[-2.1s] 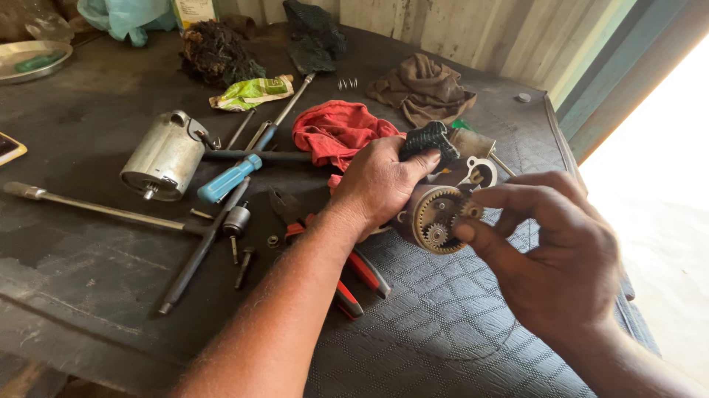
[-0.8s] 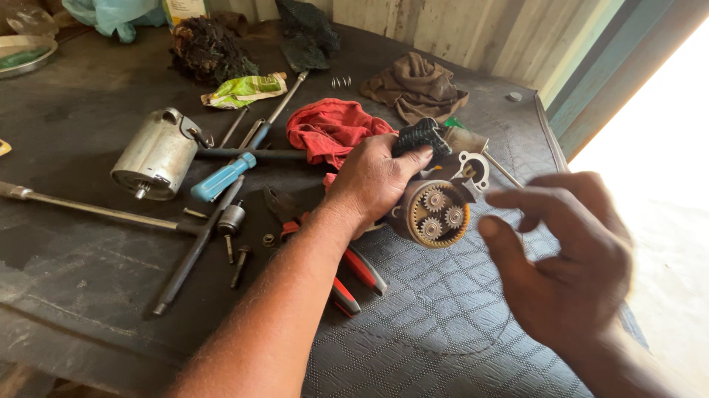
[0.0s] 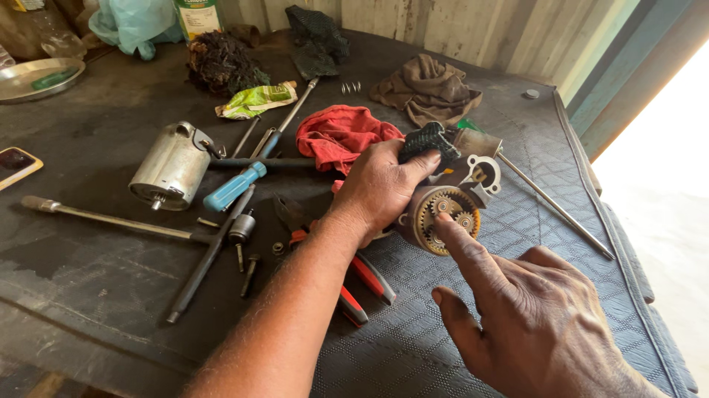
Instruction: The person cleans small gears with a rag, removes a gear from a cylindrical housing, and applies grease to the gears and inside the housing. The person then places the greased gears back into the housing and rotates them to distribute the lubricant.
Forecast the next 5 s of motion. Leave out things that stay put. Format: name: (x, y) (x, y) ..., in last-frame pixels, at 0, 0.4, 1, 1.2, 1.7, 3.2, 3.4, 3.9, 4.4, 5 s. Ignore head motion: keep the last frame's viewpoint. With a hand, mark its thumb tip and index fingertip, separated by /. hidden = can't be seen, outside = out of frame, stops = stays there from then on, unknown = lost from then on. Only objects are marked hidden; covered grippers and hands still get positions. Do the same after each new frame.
cylindrical metal gear housing: (439, 210) (439, 209) (435, 207) (435, 208) (441, 211) (459, 223) (461, 222) (450, 212) stops
small metal gear: (443, 206) (443, 206) (438, 204) (438, 205) (445, 209) (481, 228) (481, 228) (470, 217) (466, 224) (500, 215)
dark checked rag: (429, 143) (428, 141) (424, 141) (426, 142) (431, 144) (459, 152) (456, 151) (438, 145) stops
left hand: (436, 153)/(435, 162) (436, 154)/(435, 160) (430, 152)/(432, 161) (433, 152)/(432, 161) (437, 155)/(431, 161) (465, 164)/(433, 158) (465, 164)/(436, 161) (443, 156)/(412, 159) (446, 157)/(416, 160) (454, 160)/(412, 104)
right hand: (442, 297)/(440, 213) (442, 295)/(440, 210) (437, 297)/(437, 206) (437, 301)/(438, 211) (446, 296)/(447, 216) (469, 242)/(492, 238) (479, 242)/(496, 234) (458, 245)/(496, 221) (458, 239)/(477, 221) (533, 220)/(498, 214)

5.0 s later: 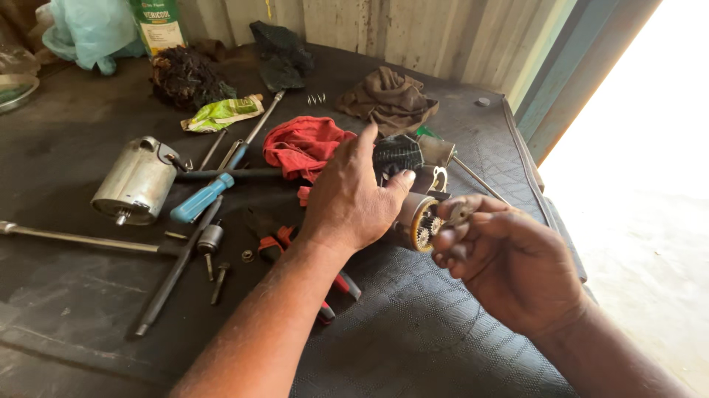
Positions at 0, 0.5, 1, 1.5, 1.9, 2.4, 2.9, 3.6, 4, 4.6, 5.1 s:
small metal gear: (459, 212) (447, 201) (440, 201) (438, 192) (443, 201) (445, 194) (445, 196) (448, 190) (450, 195) (381, 114) (360, 119)
red and grey pliers: (281, 245) (281, 245) (281, 245) (281, 245) (281, 245) (281, 245) (281, 245) (281, 245) (281, 245) (281, 245) (299, 254)
left hand: (415, 164)/(374, 113) (441, 197)/(440, 186) (436, 198)/(434, 187) (429, 191)/(441, 181) (439, 197)/(433, 188) (444, 195)/(442, 198) (436, 187)/(439, 198) (441, 192)/(437, 194) (442, 202)/(438, 196) (358, 101)/(384, 107) (346, 106)/(362, 112)
right hand: (487, 215)/(457, 212) (469, 202)/(448, 199) (459, 208)/(448, 204) (472, 209)/(453, 198) (456, 213)/(447, 195) (447, 214)/(454, 194) (443, 221)/(454, 193) (444, 217)/(457, 185) (453, 220)/(462, 208) (417, 258)/(433, 253) (305, 307)/(313, 267)

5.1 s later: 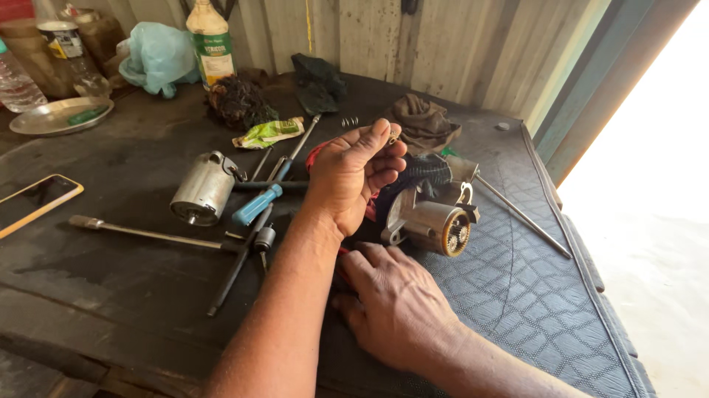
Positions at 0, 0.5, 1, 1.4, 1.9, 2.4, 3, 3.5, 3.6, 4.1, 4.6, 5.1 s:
small metal gear: (392, 138) (387, 138) (419, 159) (442, 184) (433, 192) (441, 196) (437, 188) (371, 158) (370, 157) (398, 161) (425, 233) (459, 324)
green-handled screwdriver: (505, 201) (505, 201) (521, 175) (587, 139) (667, 143) (637, 148) (637, 147) (480, 195) (472, 220) stops
red and grey pliers: (342, 252) (370, 298) stops
left hand: (380, 127)/(394, 132) (373, 131)/(382, 131) (404, 152)/(416, 148) (426, 173)/(445, 171) (419, 166)/(442, 188) (430, 170)/(447, 190) (427, 155)/(445, 191) (351, 137)/(379, 156) (348, 135)/(378, 154) (374, 136)/(408, 161) (470, 270)/(471, 251) (447, 313)/(442, 264)
right hand: (340, 304)/(347, 269) (499, 164)/(501, 161) (535, 196)/(534, 202) (604, 141)/(601, 130) (535, 173)/(546, 161) (541, 166)/(551, 158) (556, 157)/(564, 149) (476, 213)/(481, 214) (475, 198)/(478, 196) (405, 227)/(399, 206) (510, 146)/(519, 140) (492, 144)/(500, 142)

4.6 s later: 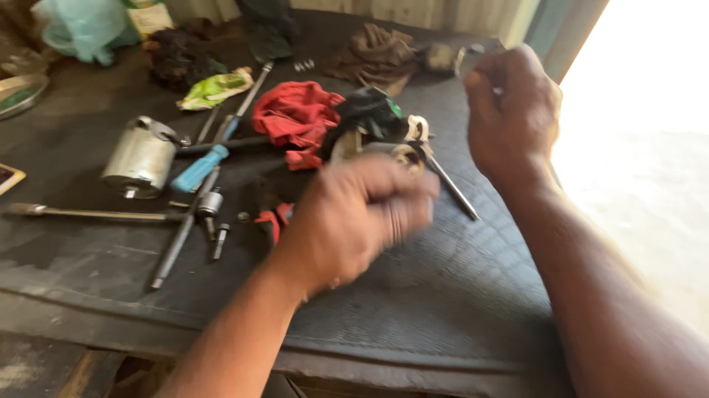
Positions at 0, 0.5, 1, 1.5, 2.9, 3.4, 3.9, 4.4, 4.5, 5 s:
small metal gear: (377, 179) (417, 270) stops
dark checked rag: (363, 116) (363, 116) (363, 116) (363, 116) (370, 99) (375, 119) (374, 126) (371, 129) (376, 137) (308, 106)
red rag: (297, 117) (297, 117) (310, 126) (286, 75) (278, 108) stops
left hand: (424, 215)/(427, 194) (404, 261)/(397, 212) (315, 120)/(304, 123) (226, 61)/(235, 65) (409, 99)/(388, 94) (389, 90)/(383, 116) (392, 115)/(403, 96) (387, 114)/(397, 98) (396, 123)/(404, 103) (315, 59)/(313, 53)
right hand: (475, 72)/(484, 64) (454, 72)/(464, 69) (449, 105)/(446, 100) (464, 102)/(465, 94) (424, 100)/(388, 120) (408, 119)/(392, 140) (424, 119)/(413, 115) (421, 124)/(410, 124) (423, 119)/(412, 122) (467, 100)/(458, 92)

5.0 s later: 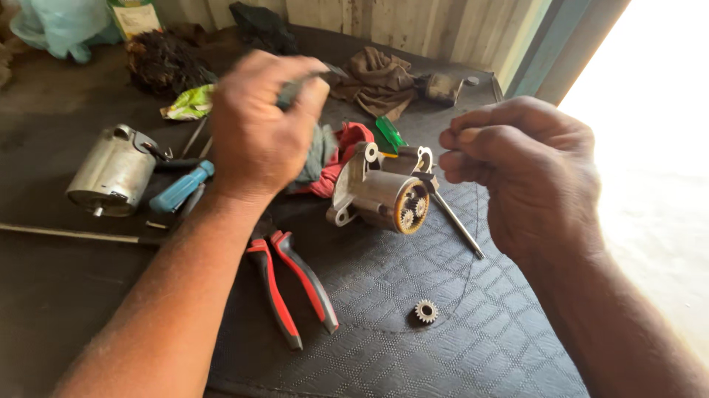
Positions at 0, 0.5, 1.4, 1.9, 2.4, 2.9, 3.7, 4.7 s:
dark checked rag: (310, 127) (385, 149) (392, 148) (382, 147) (382, 147) (381, 154) (383, 181) hidden
left hand: (320, 78)/(317, 72) (397, 154)/(392, 137) (399, 154)/(393, 140) (392, 154)/(387, 141) (393, 152)/(386, 139) (396, 160)/(393, 146) (373, 239)/(400, 166) (363, 236)/(372, 186)
right hand: (477, 133)/(468, 124) (445, 203)/(450, 198) (433, 206)/(443, 198) (432, 212)/(438, 202) (424, 208)/(430, 203) (428, 207)/(433, 200) (426, 207)/(433, 200) (431, 202)/(441, 200)

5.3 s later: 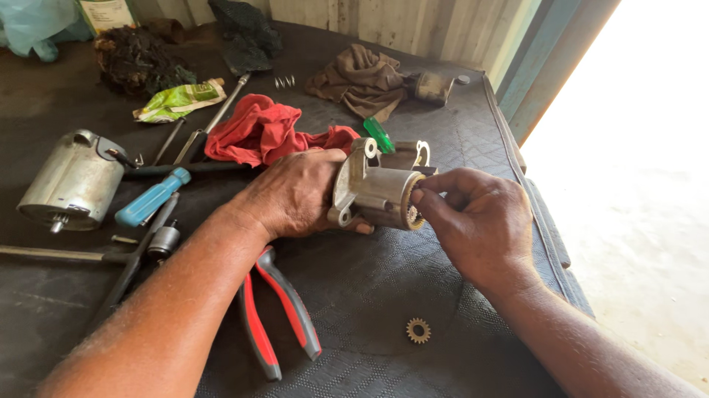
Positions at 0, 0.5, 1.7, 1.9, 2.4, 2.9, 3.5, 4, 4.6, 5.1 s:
cylindrical metal gear housing: (382, 191) (385, 193) (389, 186) (389, 187) (387, 190) (378, 176) stops
dark checked rag: hidden hidden hidden hidden hidden hidden (291, 161) (310, 155) stops
left hand: (366, 236)/(351, 182) (367, 219)/(357, 180) (348, 194)/(345, 173) (348, 193)/(345, 174) (348, 193)/(341, 174) (318, 175)/(347, 150) (287, 136)/(296, 126) (305, 133)/(310, 125) (303, 134)/(305, 135) (307, 135)/(313, 128)
right hand: (418, 198)/(427, 195) (421, 189)/(429, 190) (426, 192)/(433, 192) (427, 188)/(432, 192) (429, 197)/(433, 196) (458, 174)/(457, 174) (439, 218)/(440, 215) (461, 318)/(463, 304) (464, 327)/(454, 310) (451, 324)/(451, 310)

